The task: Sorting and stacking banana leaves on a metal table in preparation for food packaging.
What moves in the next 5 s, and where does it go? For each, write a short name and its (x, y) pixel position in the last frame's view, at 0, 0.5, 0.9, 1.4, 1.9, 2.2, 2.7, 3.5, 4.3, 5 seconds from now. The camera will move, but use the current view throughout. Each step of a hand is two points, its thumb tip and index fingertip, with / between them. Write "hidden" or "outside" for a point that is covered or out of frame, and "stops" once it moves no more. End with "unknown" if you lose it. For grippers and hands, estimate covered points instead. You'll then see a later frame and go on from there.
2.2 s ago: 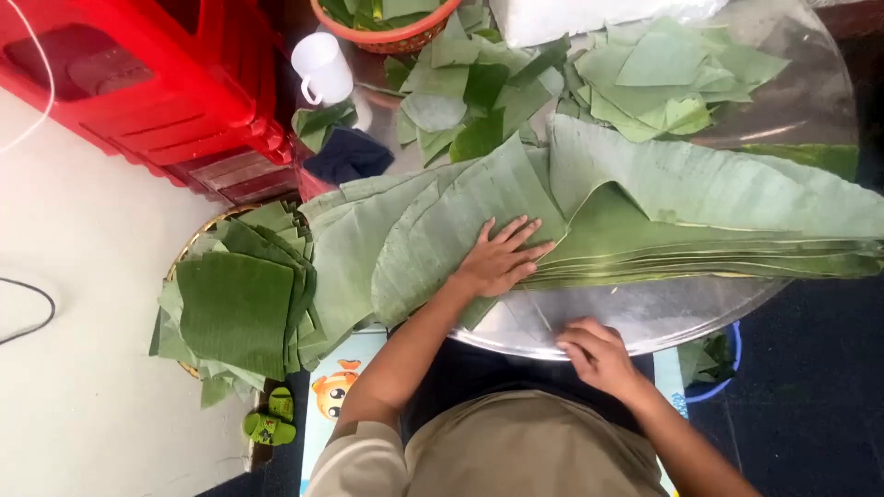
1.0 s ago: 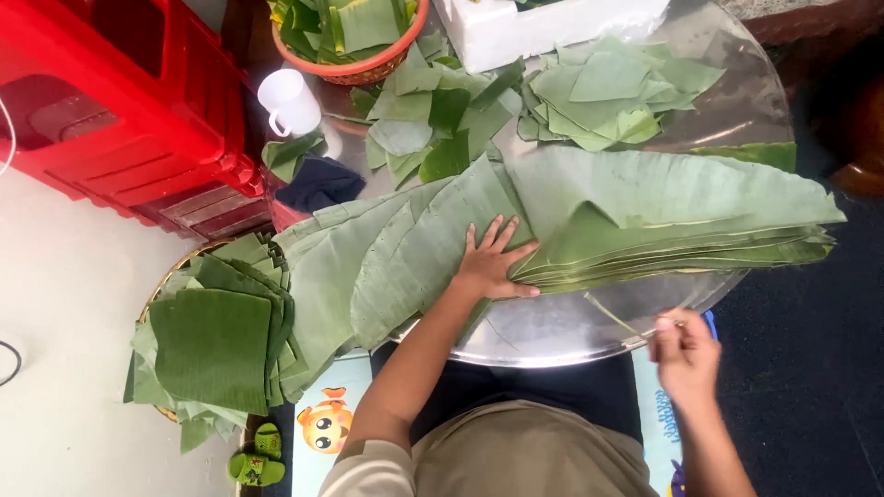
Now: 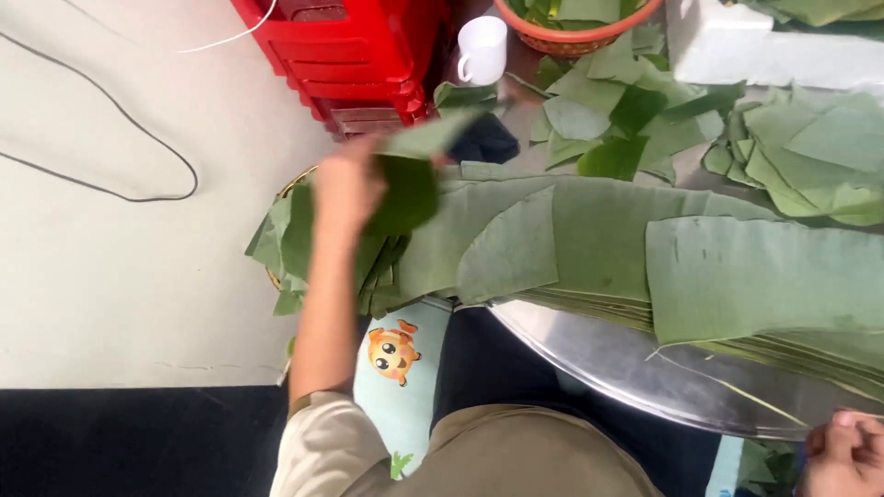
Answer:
large rectangular banana leaf piece: (407, 166) (340, 220) (333, 231) stops
rounded banana leaf end piece: (511, 251) (511, 251) (519, 245) (513, 243) (646, 204) (811, 167) stops
pale banana leaf section: (767, 276) (767, 276) (767, 276) (767, 276) (767, 276) (767, 276) (825, 289) (715, 232) (647, 229) (642, 233)
thin leaf rib strip: (739, 391) (700, 383) (747, 346) (818, 359) (818, 359) (818, 359) (752, 393) hidden (566, 326) (680, 341)
left hand: (360, 175)/(383, 132) (372, 250)/(359, 249) (484, 267)/(456, 249) (472, 270)/(459, 248) (507, 281)/(495, 263) (583, 326)/(603, 297) (657, 314)/(650, 303) (590, 265)/(593, 251) (595, 287)/(618, 266) (638, 288)/(655, 275)
right hand: (848, 413)/(846, 423) (750, 388)/(754, 386) (701, 380)/(730, 340) (541, 255)/(560, 238) (692, 202)/(697, 192) (808, 238)/(836, 245) (663, 346)/(673, 333) (576, 280)/(573, 274) (506, 325)/(508, 325) (598, 377)/(595, 377)

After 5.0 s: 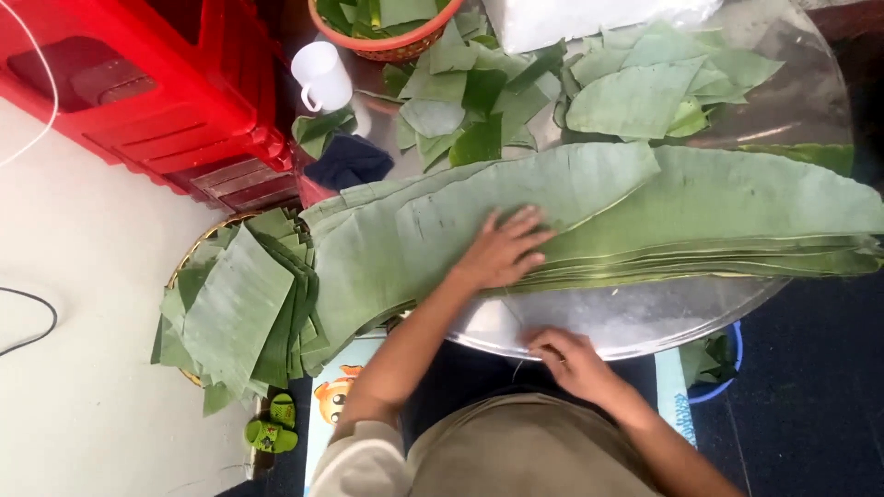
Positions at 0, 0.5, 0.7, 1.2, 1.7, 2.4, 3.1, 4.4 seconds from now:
pale banana leaf section: (518, 207) (527, 206) (529, 207) (537, 212) (554, 222) (538, 219) (542, 224) (546, 219)
thin leaf rib strip: (518, 331) (760, 369) (815, 378) hidden hidden hidden hidden hidden
left hand: (537, 255)/(548, 237) (555, 265)/(565, 232) (547, 259)/(556, 233) (534, 257)/(539, 253) (543, 299)/(559, 275) (543, 300)/(566, 259) (542, 301)/(566, 255) (546, 306)/(553, 260)
right hand: (530, 351)/(528, 352) (669, 367)/(662, 362) (868, 369)/(855, 372) (713, 347)/(724, 354) (596, 253)/(598, 261) (596, 254)/(597, 259) (608, 247)/(612, 243) (573, 262)/(579, 256)

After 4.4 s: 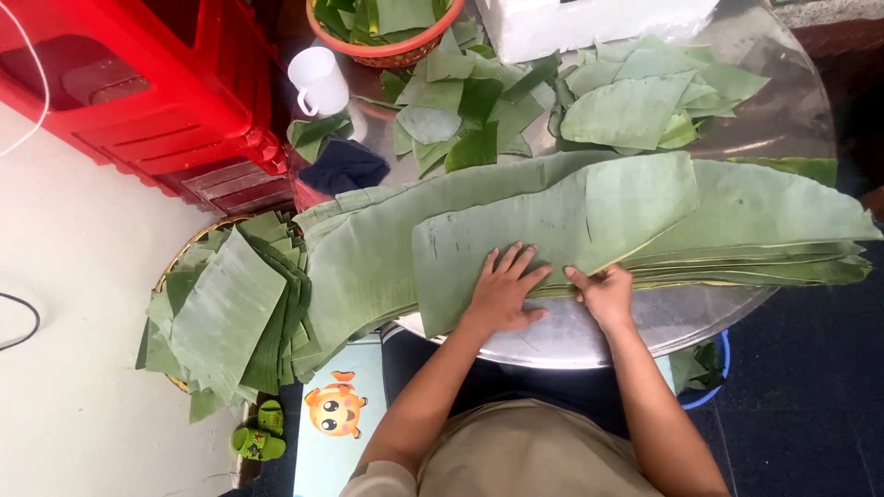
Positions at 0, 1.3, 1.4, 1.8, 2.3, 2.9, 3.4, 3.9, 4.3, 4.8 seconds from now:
pale banana leaf section: (546, 228) (524, 246) (529, 245) (519, 253) (546, 237) (545, 241) (583, 233) stops
small banana leaf tip piece: (638, 207) (648, 256) (652, 266) (654, 252) (718, 203) (696, 300) (514, 260) (507, 252) (468, 248) (431, 249)
left hand: (544, 315)/(551, 268) (553, 321)/(552, 262) (557, 318)/(552, 261) (554, 258)/(549, 235) (559, 234)/(560, 207) (576, 268)/(573, 234) (488, 264)/(489, 256) (485, 258)/(484, 264) (443, 248)/(446, 241) (421, 241)/(423, 240)
right hand: (570, 271)/(576, 265) (640, 273)/(641, 280) (639, 284)/(639, 290) (654, 263)/(659, 266) (680, 230)/(684, 248) (692, 332)/(697, 352) (512, 320)/(509, 332) (517, 317)/(527, 333) (528, 312)/(529, 326) (775, 310)/(762, 324)

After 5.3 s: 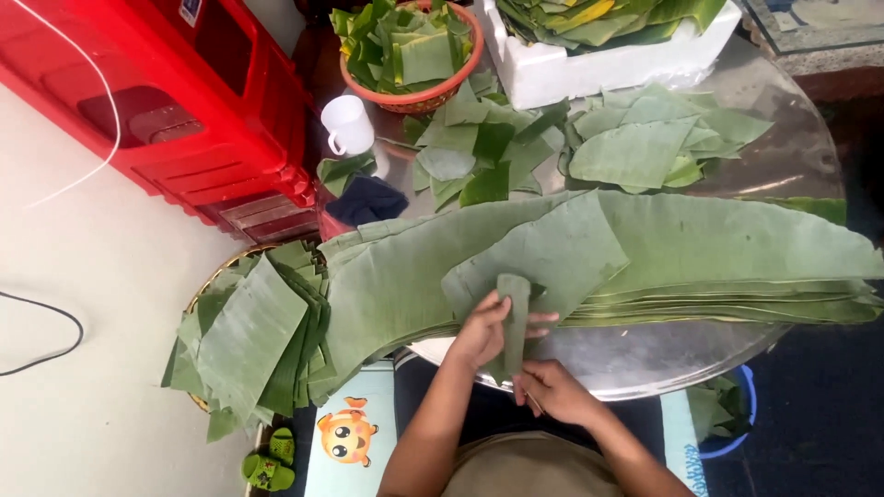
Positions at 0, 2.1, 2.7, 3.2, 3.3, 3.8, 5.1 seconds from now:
pale banana leaf section: (546, 260) (531, 266) (523, 260) (491, 266) (477, 272) (497, 264) (525, 258)
small banana leaf tip piece: (512, 315) (491, 154) stops
small leaf scrap with rib: (514, 362) (456, 159) stops
left hand: (511, 298)/(528, 289) (542, 348)/(546, 307) (517, 336)/(524, 299) (538, 333)/(535, 303) (536, 333)/(532, 306) (531, 334)/(534, 296) (482, 350)/(498, 315)
right hand: (517, 372)/(521, 396) (815, 458)/(831, 459) (589, 274)/(615, 244) (534, 285)/(538, 274) (523, 293)/(517, 276) (575, 276)/(572, 268) (574, 278)/(582, 274)

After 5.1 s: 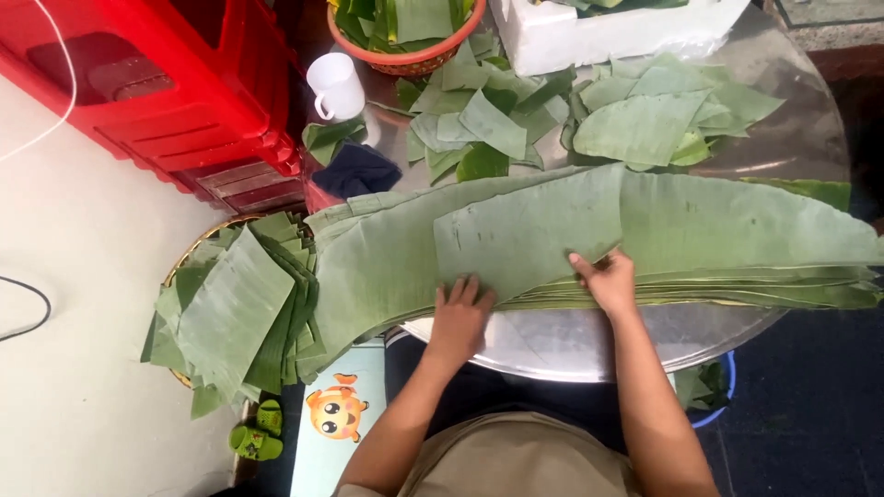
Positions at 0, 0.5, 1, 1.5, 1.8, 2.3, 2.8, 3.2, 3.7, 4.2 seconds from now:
pale banana leaf section: (525, 237) (529, 236) (530, 233) (529, 233) (532, 236) (523, 231) (522, 233) (477, 246) (464, 241) (448, 234)
square banana leaf piece: hidden hidden hidden hidden hidden hidden hidden (584, 227) (555, 229) (499, 246)
left hand: (477, 329)/(494, 295) (539, 322)/(568, 272) (556, 320)/(577, 260) (556, 317)/(576, 258) (536, 321)/(554, 274) (490, 327)/(506, 294) (520, 318)/(535, 281) (533, 312)/(526, 278) (483, 244)/(495, 251) (469, 265)/(457, 253)
right hand: (572, 259)/(580, 255) (579, 260)/(577, 263) (591, 252)/(593, 256) (591, 251)/(593, 257) (597, 249)/(600, 260) (549, 265)/(566, 252) (539, 266)/(557, 281) (557, 292)/(566, 284) (510, 296)/(517, 287) (505, 303)/(518, 283)

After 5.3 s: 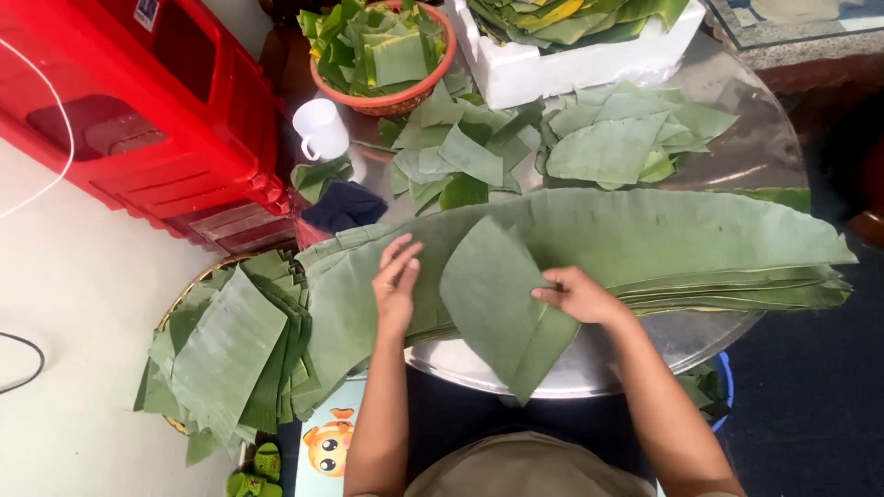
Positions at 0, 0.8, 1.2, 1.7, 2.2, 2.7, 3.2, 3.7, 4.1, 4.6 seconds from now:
pale banana leaf section: (532, 338) (581, 154) stops
square banana leaf piece: (490, 287) (598, 123) stops
long banana leaf: (587, 235) (587, 235) (518, 241) (524, 240) (567, 233) (599, 239) stops
tapered banana leaf end: hidden hidden hidden hidden (409, 299) (455, 275) (482, 299) (529, 249) (520, 259) (522, 260)
left hand: (416, 261)/(419, 244) (456, 320)/(450, 301) (460, 300)/(460, 293) (478, 318)/(480, 282) (459, 323)/(469, 293) (517, 302)/(527, 277) (443, 375)/(448, 331) (483, 311)/(491, 293) (482, 320)/(492, 306) (480, 326)/(489, 310)
right hand: (532, 292)/(539, 302) (519, 312)/(514, 304) (502, 350)/(488, 332) (522, 270)/(528, 282) (598, 233)/(610, 249) (505, 292)/(523, 302) (515, 314)/(515, 311) (575, 287)/(570, 286) (499, 304)/(499, 317) (499, 307)/(498, 320)

